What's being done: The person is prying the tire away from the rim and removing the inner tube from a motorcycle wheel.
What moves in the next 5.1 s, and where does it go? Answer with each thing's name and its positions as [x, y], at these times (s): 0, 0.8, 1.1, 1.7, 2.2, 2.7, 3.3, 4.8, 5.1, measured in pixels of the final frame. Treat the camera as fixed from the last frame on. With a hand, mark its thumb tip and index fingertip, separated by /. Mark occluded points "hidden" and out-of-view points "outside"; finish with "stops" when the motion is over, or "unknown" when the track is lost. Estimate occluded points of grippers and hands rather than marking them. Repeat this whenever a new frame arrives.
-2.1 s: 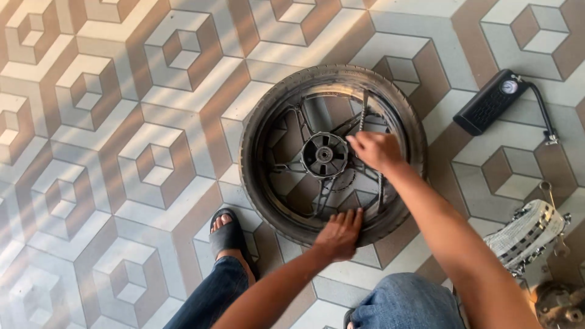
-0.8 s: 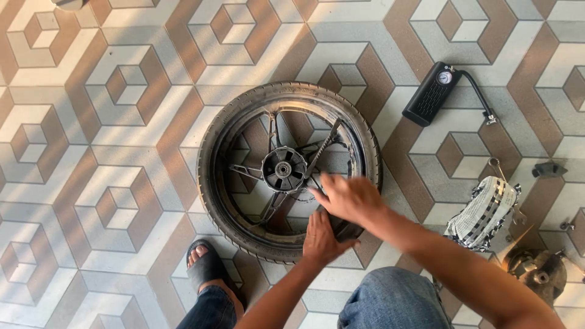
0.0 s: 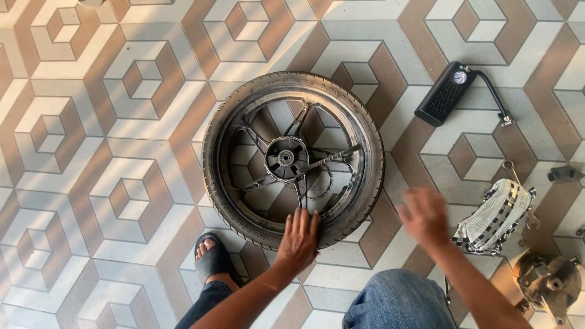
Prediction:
motorcycle wheel with tire: [289, 160] [288, 157] [290, 158] [288, 159] [288, 165] [288, 165] [290, 165] [300, 161] [307, 167]
ribbed metal tire lever: [332, 159] [328, 153] [336, 162] [439, 216] stops
left hand: [317, 253]/[312, 210] [323, 240]/[320, 215] [326, 243]/[321, 218] [278, 243]/[283, 230] [274, 257]/[276, 247] [271, 258]/[275, 249] [271, 254]/[270, 250] [267, 221]/[262, 226] [263, 221]/[253, 224]
right hand: [402, 202]/[405, 196] [339, 161]/[329, 151] [351, 158]/[351, 157] [300, 210]/[299, 207] [281, 215]/[288, 211] [280, 217]/[286, 212] [280, 216]/[286, 211] [277, 215]/[277, 207] [278, 208]/[275, 206]

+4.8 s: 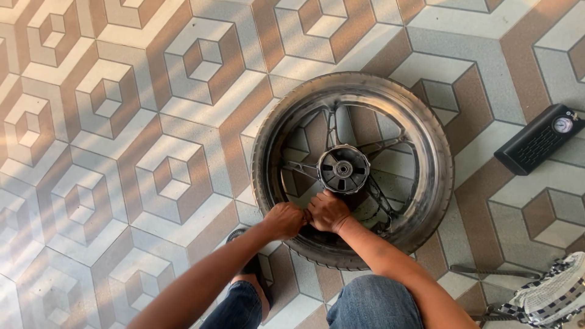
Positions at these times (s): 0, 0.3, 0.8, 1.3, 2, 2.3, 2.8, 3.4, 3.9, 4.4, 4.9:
motorcycle wheel with tire: [346, 169] [353, 176] [351, 174] [353, 172] [356, 185] [359, 179] [360, 179] [356, 174] stops
black rubber inner tube: hidden hidden hidden hidden hidden [298, 144] [298, 139] [311, 124] [337, 134] [348, 122] [368, 121]
left hand: [301, 223]/[294, 227] [298, 224]/[287, 223] [305, 227]/[294, 225] [302, 205]/[292, 204] [299, 175]/[293, 171] [315, 190]/[309, 189] [312, 164]/[302, 151] [312, 138]/[302, 134] [330, 169]/[322, 168] [357, 119]/[327, 121] [367, 145]/[358, 146]
right hand: [309, 217]/[311, 209] [311, 210]/[309, 207] [306, 204]/[309, 203] [309, 203]/[309, 202] [328, 191]/[326, 170] [333, 190]/[327, 170] [331, 187]/[327, 167] [329, 180]/[329, 161] [330, 182]/[333, 164] [329, 177]/[334, 166] [334, 184]/[337, 176]

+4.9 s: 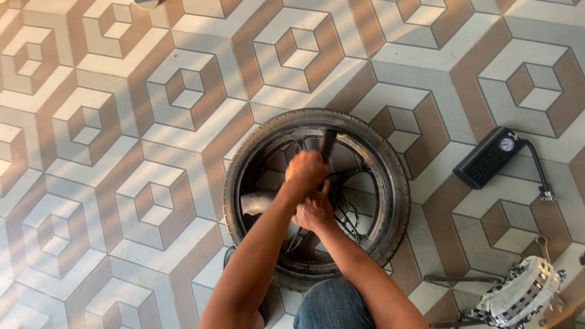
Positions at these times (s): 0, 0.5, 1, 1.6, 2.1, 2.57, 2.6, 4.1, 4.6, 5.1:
motorcycle wheel with tire: [317, 197] [317, 200] [305, 195] [318, 196] [314, 197] [313, 189] [312, 189] [325, 182] [317, 189] [317, 186]
black rubber inner tube: [325, 148] [326, 175] [302, 165] [342, 186] [326, 154] [326, 154] [326, 154] [383, 198] [350, 243] [350, 243]
black rubber liner strip: [257, 203] [246, 211] [243, 191] [236, 160] [270, 168] stops
left hand: [325, 170]/[318, 171] [277, 202]/[262, 184] [343, 174]/[342, 170] [321, 167]/[324, 164] [281, 236]/[280, 231] [299, 275]/[306, 254] [303, 269]/[308, 251] [345, 213]/[358, 201] [268, 273]/[276, 251] [290, 275]/[301, 259]
right hand: [293, 211]/[298, 203] [287, 210]/[288, 188] [293, 199]/[295, 185] [286, 203]/[289, 193] [288, 202]/[288, 183] [361, 207]/[378, 191] [364, 209]/[382, 193] [403, 216]/[397, 217] [320, 266]/[326, 263] [337, 290]/[329, 261]

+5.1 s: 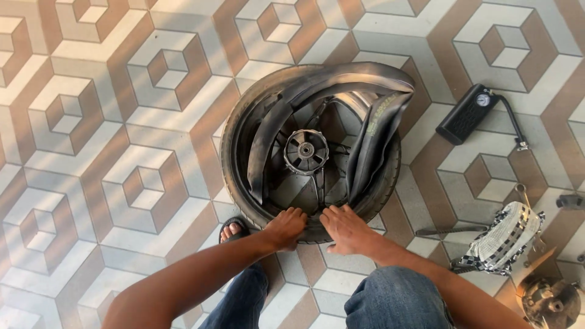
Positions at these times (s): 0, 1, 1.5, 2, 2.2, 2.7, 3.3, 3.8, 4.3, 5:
motorcycle wheel with tire: [308, 151] [305, 156] [303, 155] [303, 154] [302, 155] [300, 160] [300, 162] [303, 164] [306, 163] [305, 159]
left hand: [290, 238]/[299, 222] [300, 251]/[300, 240] [305, 253]/[301, 239] [305, 252]/[302, 236] [302, 253]/[302, 239] [302, 254]/[301, 243] [302, 258]/[302, 244] [304, 256]/[303, 245] [305, 243]/[302, 240] [307, 250]/[307, 235]
right hand: [336, 246]/[326, 220] [323, 248]/[330, 237] [327, 246]/[328, 234] [323, 249]/[326, 228] [319, 251]/[328, 230] [320, 255]/[328, 237] [316, 256]/[327, 233] [307, 199]/[309, 196] [290, 177]/[278, 158] [289, 172]/[278, 153]

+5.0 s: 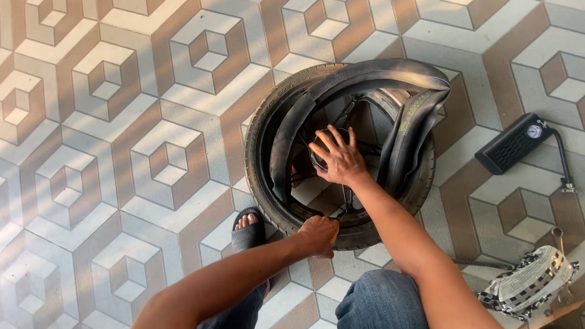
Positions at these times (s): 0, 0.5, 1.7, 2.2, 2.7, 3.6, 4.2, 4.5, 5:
motorcycle wheel with tire: [338, 156] [337, 157] [336, 154] [337, 153] [336, 147] [334, 149] [330, 151] [326, 156] [316, 163]
black rubber inner tube: [399, 80] [399, 80] [396, 90] [399, 86] [399, 85] [366, 91] [374, 91] [368, 98] [350, 140]
black rubber liner strip: [286, 142] [286, 142] [302, 126] [318, 121] [382, 75] [416, 60] [423, 46] [412, 49] [402, 96]
left hand: [326, 252]/[327, 235] [317, 248]/[322, 231] [287, 183]/[279, 170] [337, 172]/[321, 179] [401, 123]/[384, 121] [305, 216]/[300, 205] [313, 246]/[312, 220] [313, 247]/[318, 223] [319, 248]/[317, 209]
right hand: [318, 166]/[309, 145] [316, 165]/[311, 144] [313, 166]/[312, 142] [316, 162]/[320, 143] [315, 154]/[316, 128] [321, 177]/[319, 174] [353, 216]/[365, 201] [340, 228]/[349, 217] [311, 200]/[339, 198]

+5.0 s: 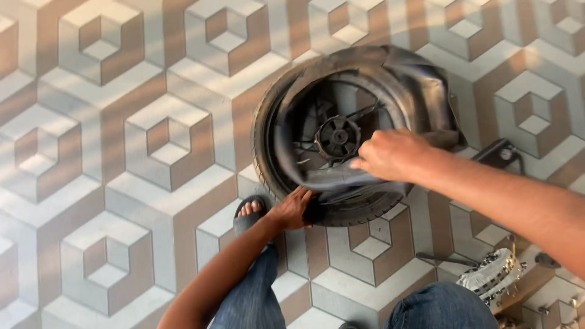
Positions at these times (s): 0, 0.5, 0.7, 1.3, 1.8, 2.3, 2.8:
motorcycle wheel with tire: [340, 139] [352, 156] [371, 163] stops
black rubber inner tube: [370, 123] [449, 89] [421, 131] [387, 156] [377, 149] [378, 143] [379, 150]
black rubber liner strip: [430, 91] [536, 135] [484, 175] [449, 198] [402, 215] [423, 197] [412, 211]
left hand: [312, 225]/[314, 188] [336, 215]/[331, 184] [370, 211]/[369, 195] [411, 209]/[392, 148] [400, 202]/[400, 188] [395, 218]/[404, 181] [394, 234]/[403, 207]
right hand: [353, 165]/[373, 168] [573, 58]/[571, 68] [528, 129]/[513, 131] [467, 162]/[450, 186] [456, 154]/[435, 175] [453, 145]/[434, 168] [440, 169]/[412, 162]

